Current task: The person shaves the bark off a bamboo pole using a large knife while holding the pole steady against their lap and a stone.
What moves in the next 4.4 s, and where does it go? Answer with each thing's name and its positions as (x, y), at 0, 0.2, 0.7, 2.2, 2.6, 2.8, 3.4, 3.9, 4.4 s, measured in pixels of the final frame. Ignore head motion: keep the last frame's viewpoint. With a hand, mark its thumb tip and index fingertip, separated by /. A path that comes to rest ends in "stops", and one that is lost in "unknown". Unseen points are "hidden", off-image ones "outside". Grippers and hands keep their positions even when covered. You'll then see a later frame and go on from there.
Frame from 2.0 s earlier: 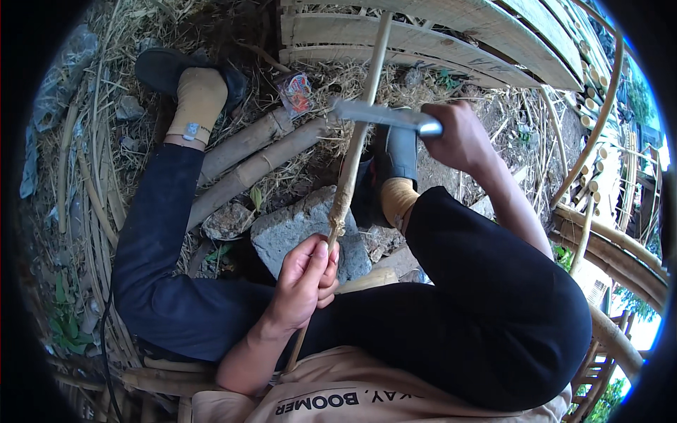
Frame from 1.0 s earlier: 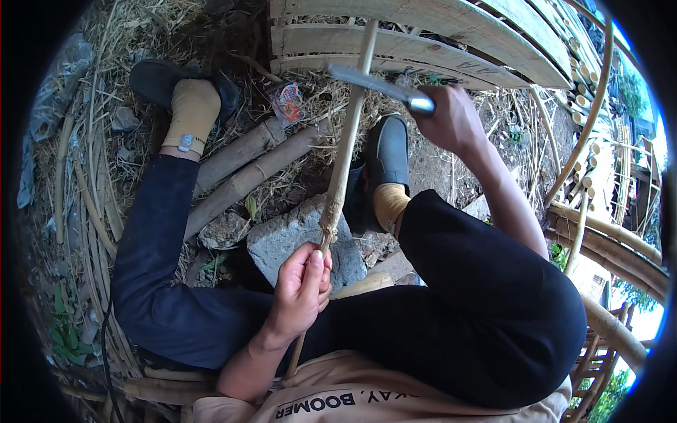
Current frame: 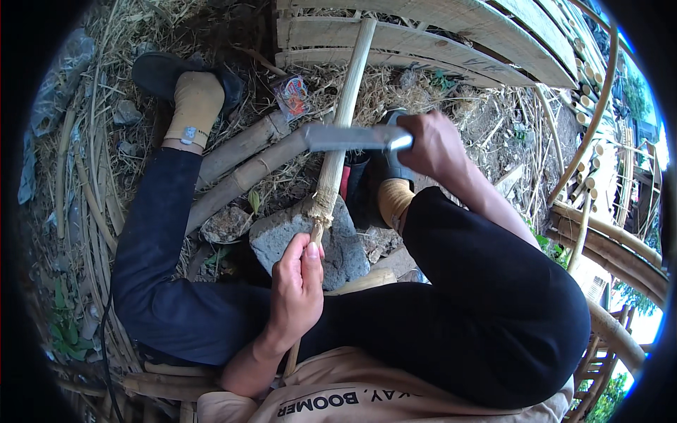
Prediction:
thin bamboo pole: (323, 206) (324, 207) (336, 215) (337, 213) (325, 208) (323, 211) (331, 206) (325, 202) (332, 211)
large steel knife: (365, 139) (394, 85) (366, 164) (368, 147) (358, 141) (389, 95) (358, 147) (360, 144) (367, 148)
right hand: (407, 144)/(403, 134) (428, 109)/(428, 103) (404, 163)/(404, 153) (413, 149)/(406, 139) (407, 147)/(406, 137) (430, 116)/(430, 110) (408, 151)/(403, 141) (409, 139)/(404, 129) (405, 149)/(402, 142)

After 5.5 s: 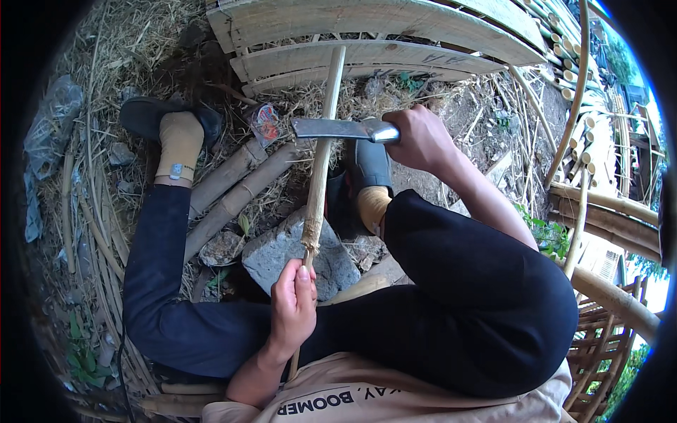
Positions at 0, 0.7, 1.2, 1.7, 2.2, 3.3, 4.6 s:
thin bamboo pole: (312, 233) (318, 248) (319, 246) (327, 250) (330, 250) (335, 255) (289, 196)
large steel knife: (351, 129) (384, 86) (362, 135) (393, 91) (398, 86) (392, 102) (323, 151)
left hand: (306, 269)/(315, 281) (309, 282)/(315, 293) (313, 276)/(319, 289) (320, 283)/(323, 295) (322, 282)/(325, 294) (327, 283)/(329, 295) (285, 221)/(296, 234)
right hand: (397, 140)/(394, 131) (419, 104)/(416, 96) (406, 136)/(400, 127) (424, 117)/(419, 112) (429, 114)/(425, 107) (431, 118)/(427, 111) (362, 159)/(365, 148)

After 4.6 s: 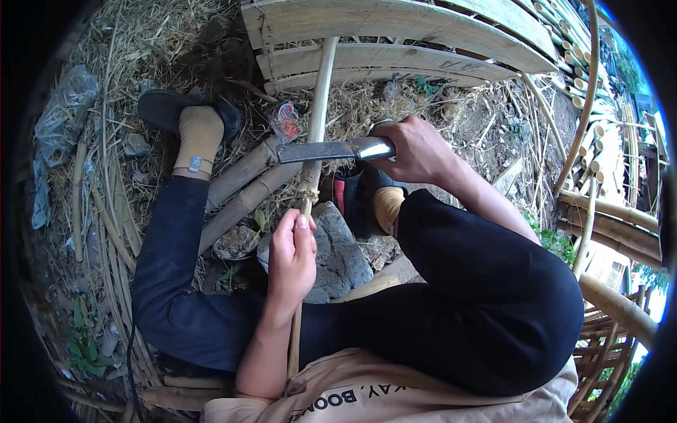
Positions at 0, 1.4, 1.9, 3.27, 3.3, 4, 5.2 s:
thin bamboo pole: (308, 192) (326, 200) (326, 196) (338, 204) stops
large steel knife: (342, 150) (353, 156) (358, 135) (386, 115) (380, 127) (383, 98) (402, 85)
left hand: (304, 217)/(313, 230) (319, 224)/(332, 231) (320, 228)/(332, 232) (332, 233)/(343, 239) (332, 233)/(343, 238) (330, 236)/(338, 239) (325, 234)/(336, 240)
right hand: (380, 160)/(383, 149) (393, 162)/(392, 157) (402, 134)/(397, 125) (417, 122)/(418, 117) (413, 134)/(414, 129) (420, 120)/(417, 113) (425, 108)/(427, 107)

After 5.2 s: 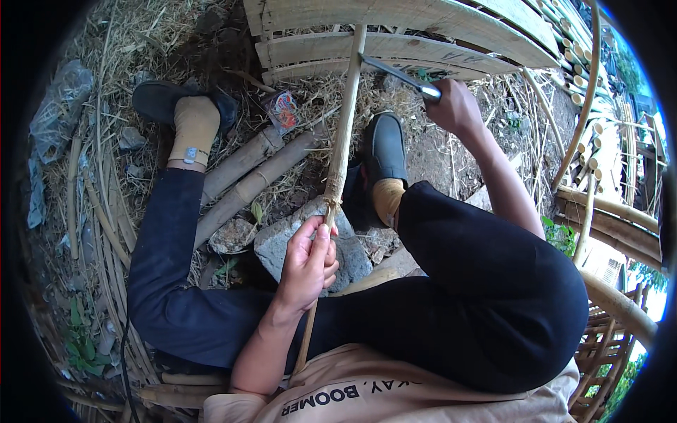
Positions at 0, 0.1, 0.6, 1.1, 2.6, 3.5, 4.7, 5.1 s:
large steel knife: (403, 76) (405, 76) (358, 158) (366, 154) (375, 129) (386, 121) (364, 139) (373, 101)
right hand: (426, 100)/(428, 99) (421, 99)/(429, 101) (392, 162)/(394, 146) (391, 137)/(400, 139) (406, 137)/(408, 133) (414, 131)/(416, 126) (396, 140)/(396, 132) (413, 110)/(409, 101)

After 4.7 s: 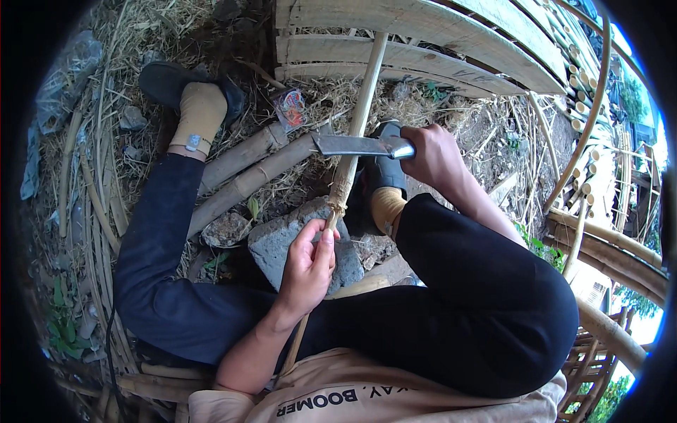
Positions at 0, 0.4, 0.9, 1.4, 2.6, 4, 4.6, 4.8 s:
large steel knife: (369, 146) (382, 109) (367, 152) (371, 133) (370, 146) stops
right hand: (401, 149)/(401, 142) (420, 121)/(417, 113) (403, 157)/(405, 150) (402, 136)/(401, 128) (404, 155)/(406, 145) (399, 158)/(403, 149) stops

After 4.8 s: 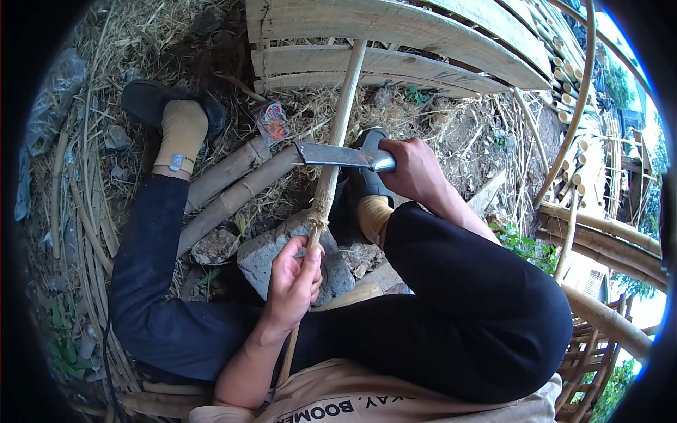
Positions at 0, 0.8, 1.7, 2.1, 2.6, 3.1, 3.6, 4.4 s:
large steel knife: (350, 158) (383, 101) (354, 152) (354, 152) (372, 103) (375, 112) (378, 98) (387, 97)
right hand: (382, 167)/(383, 158) (409, 122)/(408, 118) (386, 161)/(388, 155) (383, 166)/(385, 158) (404, 123)/(403, 118) (417, 124)/(416, 119) stops

